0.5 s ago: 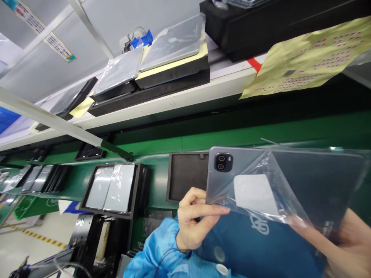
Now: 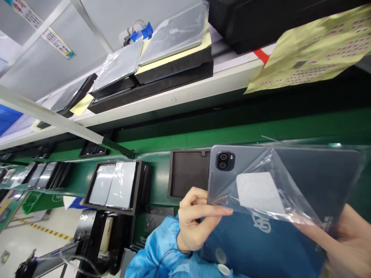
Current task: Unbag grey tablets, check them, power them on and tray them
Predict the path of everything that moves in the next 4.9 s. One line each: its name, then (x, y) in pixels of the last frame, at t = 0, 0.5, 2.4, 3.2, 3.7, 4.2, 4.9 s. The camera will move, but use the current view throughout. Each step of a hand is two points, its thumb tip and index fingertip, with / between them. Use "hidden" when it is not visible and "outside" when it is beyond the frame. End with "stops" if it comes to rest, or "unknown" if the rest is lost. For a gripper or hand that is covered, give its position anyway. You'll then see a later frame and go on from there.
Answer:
grey tablet in clear film: (279, 211) (285, 235) (254, 203) (235, 215) (225, 220) (218, 209) (262, 225)
left hand: (223, 216)/(231, 211) (172, 189)/(176, 180) (189, 183)/(191, 177) (164, 189)/(162, 193) (171, 204)/(161, 202) (214, 218)/(228, 218) (205, 203)/(207, 199)
right hand: (280, 209)/(291, 199) (271, 230)/(271, 231) (249, 208)/(247, 206) (278, 241)/(255, 219) unknown

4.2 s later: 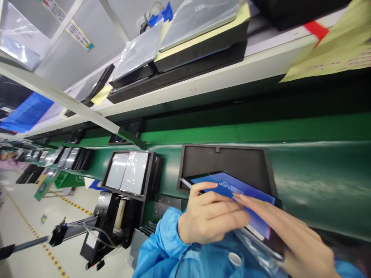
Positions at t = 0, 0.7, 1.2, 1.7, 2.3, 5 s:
grey tablet in clear film: (238, 207) (292, 231) (280, 223) (254, 212) (246, 197) (282, 174)
black foam tray: (226, 170) (226, 170) (226, 170) (226, 170) hidden (252, 176)
left hand: (235, 215)/(250, 217) (222, 199)/(223, 195) (196, 187)/(196, 187) (195, 158)/(198, 153) (175, 153)/(203, 148) (219, 164)/(214, 155)
right hand: (258, 226)/(244, 205) (322, 240)/(305, 227) (285, 205)/(279, 213) (279, 212)/(268, 207) (295, 236)/(326, 203) (288, 180)/(296, 173)

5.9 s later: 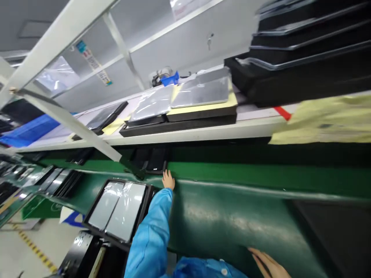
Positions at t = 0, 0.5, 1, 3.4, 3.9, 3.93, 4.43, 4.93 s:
black foam tray: (150, 161) (152, 161) (168, 165) (200, 209) stops
pair of grey tablets in clear film: hidden hidden (169, 160) (296, 262) (299, 270) (299, 270) outside outside
left hand: (176, 177)/(172, 172) (168, 172)/(165, 169) (189, 181)/(187, 179) (220, 259)/(222, 244) (230, 276)/(234, 261) (231, 276)/(234, 262) outside/(218, 228) outside/(250, 257)

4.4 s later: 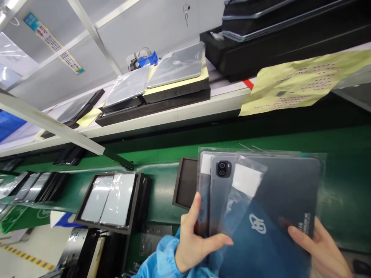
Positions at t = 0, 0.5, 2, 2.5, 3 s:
pair of grey tablets in clear film: (260, 216) (261, 217) (263, 255) (278, 269) (271, 265)
left hand: (230, 244)/(198, 194) (230, 235)/(220, 207) (199, 243)/(199, 235) (234, 264)/(242, 270) outside/(241, 260)
right hand: (280, 224)/(283, 211) (280, 225)/(284, 209) (272, 251)/(252, 235) (285, 263)/(255, 243) (279, 259)/(254, 242)

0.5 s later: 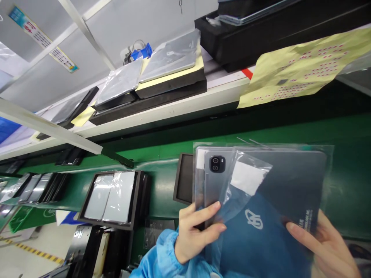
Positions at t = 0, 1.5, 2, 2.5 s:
pair of grey tablets in clear film: (260, 212) (262, 252) (278, 267) (270, 262)
left hand: (228, 231)/(218, 204) (196, 242)/(197, 233) (231, 264)/(239, 270) outside/(239, 260)
right hand: (279, 219)/(284, 202) (272, 247)/(250, 231) (284, 260)/(254, 239) (278, 255)/(253, 238)

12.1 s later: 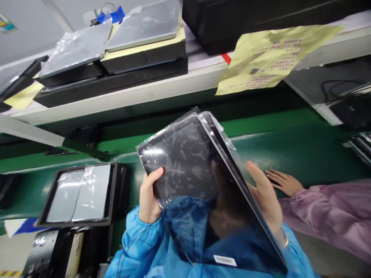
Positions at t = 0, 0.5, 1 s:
pair of grey tablets in clear film: (206, 193) (210, 193) (196, 179)
left hand: (163, 166)/(160, 167) (168, 165)/(164, 165) (173, 156)/(172, 154)

